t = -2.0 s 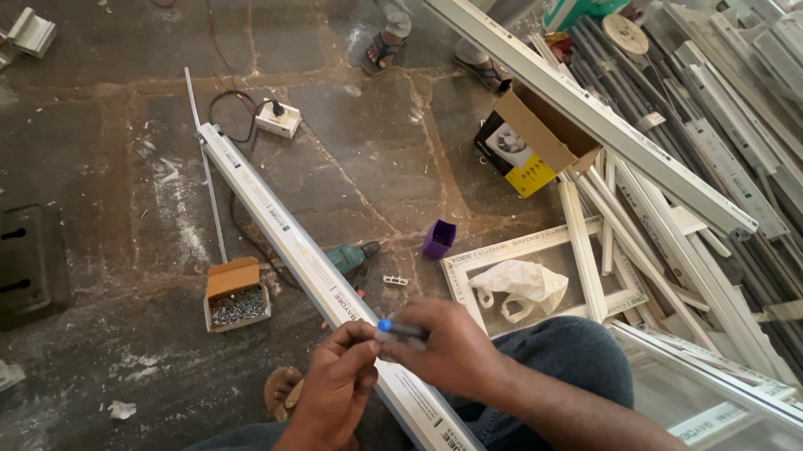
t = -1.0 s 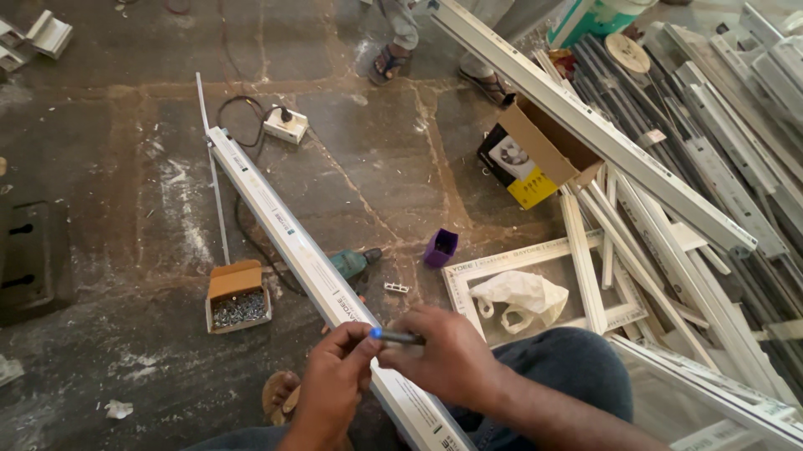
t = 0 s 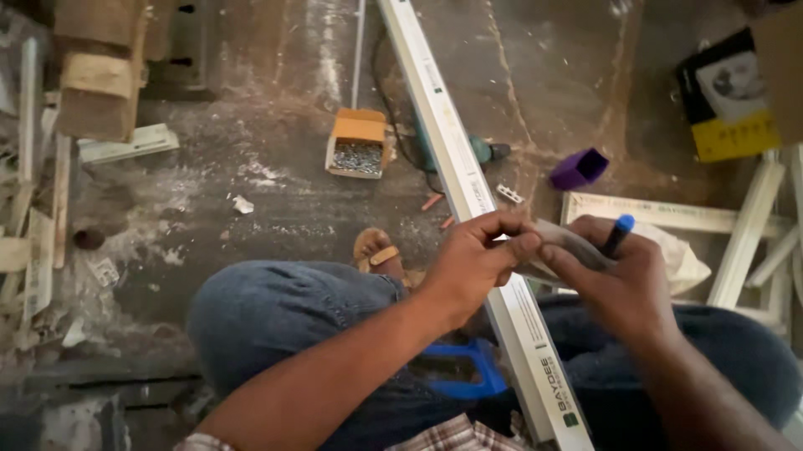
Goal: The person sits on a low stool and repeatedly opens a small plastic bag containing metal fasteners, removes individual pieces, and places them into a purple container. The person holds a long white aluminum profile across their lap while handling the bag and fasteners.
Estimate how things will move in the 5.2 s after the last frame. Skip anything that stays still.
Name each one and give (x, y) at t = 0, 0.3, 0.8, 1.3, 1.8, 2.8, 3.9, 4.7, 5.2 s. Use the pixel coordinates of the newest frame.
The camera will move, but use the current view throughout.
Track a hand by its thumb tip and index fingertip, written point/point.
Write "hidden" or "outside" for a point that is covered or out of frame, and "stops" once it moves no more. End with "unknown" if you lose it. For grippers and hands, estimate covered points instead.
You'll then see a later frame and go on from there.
small clear plastic bag: (561, 247) (574, 251) (569, 254) (553, 261) (553, 310) (563, 219) (554, 232) (528, 211) (513, 210)
black pen with blue cap: (615, 239) (621, 243) (626, 247) (626, 244) (611, 258) (543, 306) (753, 339) (637, 223) (589, 175)
left hand: (532, 243)/(537, 239) (539, 251)/(544, 238) (535, 260)/(542, 242) (533, 252)/(534, 253) (549, 276)/(550, 267) (462, 200)/(530, 212) (469, 213)/(521, 225) (447, 190)/(502, 195) (490, 219)/(493, 194)
right hand: (551, 254)/(556, 251) (557, 254)/(562, 253) (556, 257)/(560, 250) (551, 263)/(556, 236) (556, 270)/(560, 262) (505, 284)/(501, 263) (610, 314)/(627, 309) outside (558, 216)/(562, 193)

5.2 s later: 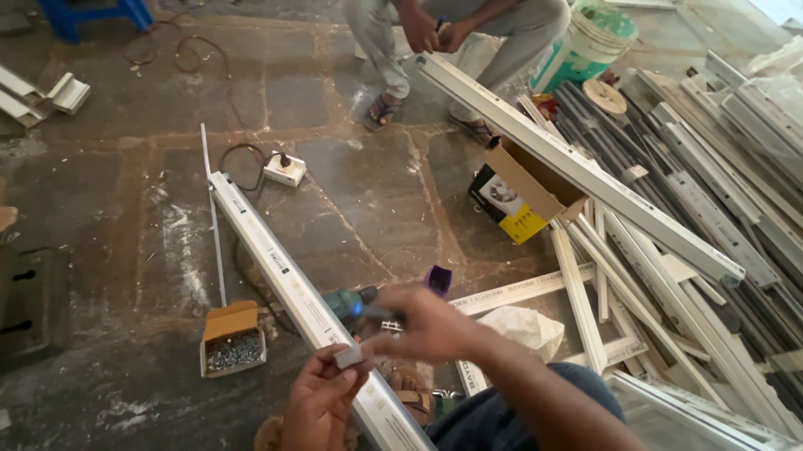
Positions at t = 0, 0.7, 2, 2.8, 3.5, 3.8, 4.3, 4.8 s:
small clear plastic bag: (350, 357) (358, 340) (365, 367) (363, 383) (360, 390) (363, 394) (362, 404) (365, 401)
black pen with blue cap: (376, 312) (392, 323) (406, 314) (399, 316) (405, 332) (404, 329) (404, 334) (404, 340)
left hand: (345, 371)/(344, 345) (350, 373)/(344, 353) (342, 368)/(346, 361) (348, 364)/(347, 360) (341, 376)/(338, 372) (347, 381)/(345, 368) (348, 381)/(346, 374) (345, 386)/(343, 377)
right hand: (366, 353)/(365, 332) (365, 353)/(368, 340) (382, 365)/(377, 348) (374, 356)/(396, 357) (371, 375)/(374, 362) (373, 368)/(373, 361) (373, 376)/(373, 368) (374, 377)/(375, 369)

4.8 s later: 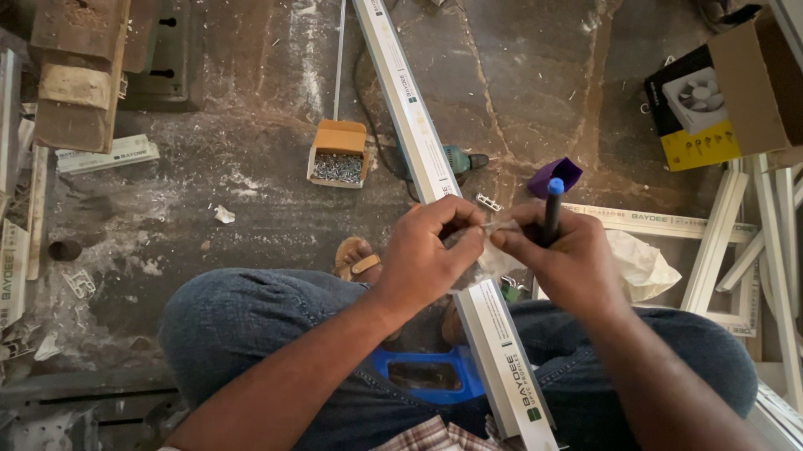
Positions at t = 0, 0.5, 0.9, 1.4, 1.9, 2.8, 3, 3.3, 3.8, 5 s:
small clear plastic bag: (489, 257) (490, 250) (481, 254) (475, 235) (482, 233) (480, 270) (481, 265) (482, 269) (480, 276) (475, 283)
black pen with blue cap: (552, 214) (555, 214) (543, 220) (500, 193) (505, 201) (535, 221) (532, 221) (535, 230) (540, 250) (554, 239)
left hand: (481, 234)/(479, 224) (486, 237)/(487, 229) (480, 244)/(478, 240) (470, 215)/(467, 209) (473, 217)/(471, 210) (475, 261)/(468, 240) (472, 248)/(474, 234) (480, 256)/(473, 250) (481, 255)/(473, 253) (474, 257)/(476, 255)
right hand: (503, 238)/(504, 231) (506, 232)/(508, 226) (506, 245)/(513, 233) (478, 214)/(491, 207) (481, 215)/(477, 192) (490, 248)/(487, 236) (488, 247)/(486, 236) (493, 243)/(495, 231) (492, 246)/(498, 236) (494, 263)/(494, 247)

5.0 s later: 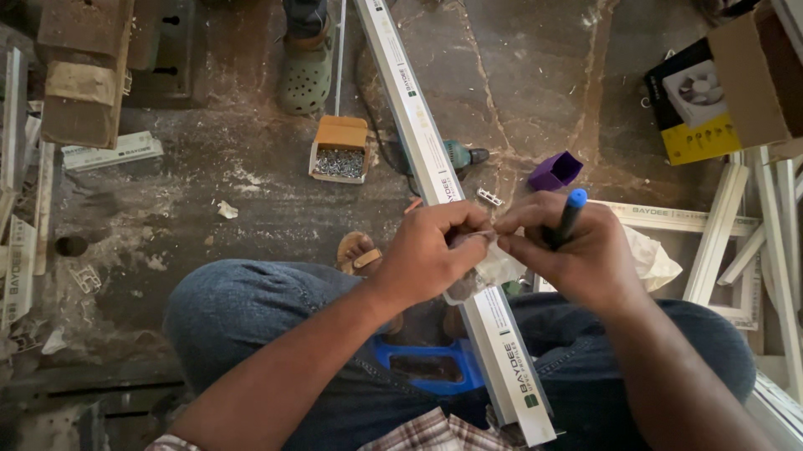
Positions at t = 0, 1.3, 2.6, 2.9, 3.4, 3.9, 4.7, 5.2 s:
small clear plastic bag: (484, 267) (490, 264) (493, 273) (491, 252) (481, 259) (478, 267) (476, 243) (478, 207)
black pen with blue cap: (566, 222) (589, 219) (591, 216) (579, 229) (558, 225) (595, 210) (575, 197) (555, 164)
left hand: (484, 240)/(485, 238) (494, 235)/(494, 225) (491, 235)/(495, 228) (483, 240)/(485, 226) (483, 230)/(483, 220) (491, 249)/(491, 231) (483, 223)/(481, 210) (481, 190)/(475, 182)
right hand: (503, 247)/(504, 230) (509, 231)/(515, 218) (506, 227)/(510, 214) (498, 239)/(503, 226) (500, 229)/(503, 219) (506, 244)/(508, 227) (499, 225)/(501, 213) (485, 181)/(495, 173)

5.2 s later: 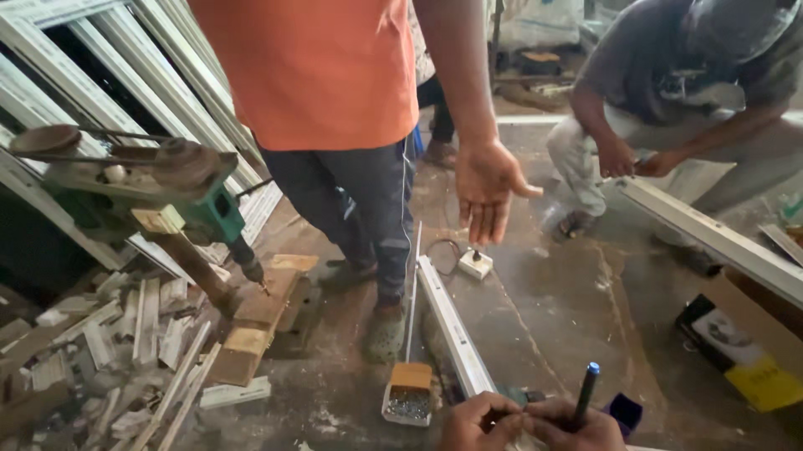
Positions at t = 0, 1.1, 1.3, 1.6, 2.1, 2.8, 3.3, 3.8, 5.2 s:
small clear plastic bag: (523, 440) outside outside outside outside outside outside outside outside
black pen with blue cap: (583, 398) (596, 429) (628, 426) (630, 435) (630, 433) (623, 418) (629, 424) (633, 444) (622, 430)
left hand: (519, 419)/(514, 413) (521, 442)/(522, 433) (525, 449)/(523, 431) (524, 450)/(518, 435) outside/(525, 432) outside/(527, 439) outside/(524, 440) outside/(521, 435) (521, 447)/(518, 438)
right hand: (526, 415)/(535, 408) (537, 450)/(536, 438) outside/(556, 448) outside/(557, 442) outside/(557, 448) (562, 449)/(562, 439) outside/(561, 443) (554, 450)/(559, 440) outside/(549, 438)

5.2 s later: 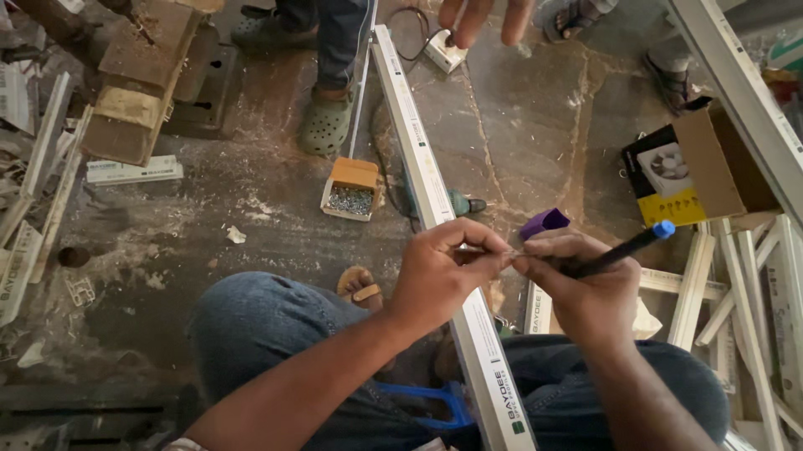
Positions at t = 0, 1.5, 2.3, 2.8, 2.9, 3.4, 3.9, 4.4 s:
small clear plastic bag: (507, 268) (498, 291) (493, 281) (501, 237) (512, 230) (518, 244) (510, 258) (489, 268)
black pen with blue cap: (617, 253) (751, 195) (590, 217) (546, 223) (577, 222) (594, 237) (571, 245) (544, 247)
left hand: (504, 259)/(503, 251) (507, 277)/(510, 252) (510, 256)/(512, 235) (500, 229)/(496, 211) (518, 254)/(510, 229) (505, 249)/(497, 246) (504, 268)/(500, 252) (483, 252)/(480, 246)
right hand: (521, 263)/(531, 251) (627, 168)/(627, 163) outside (495, 238)/(508, 238) (520, 237)/(537, 250) (552, 241)/(550, 247) (531, 255)/(528, 262) (512, 261)/(504, 261)

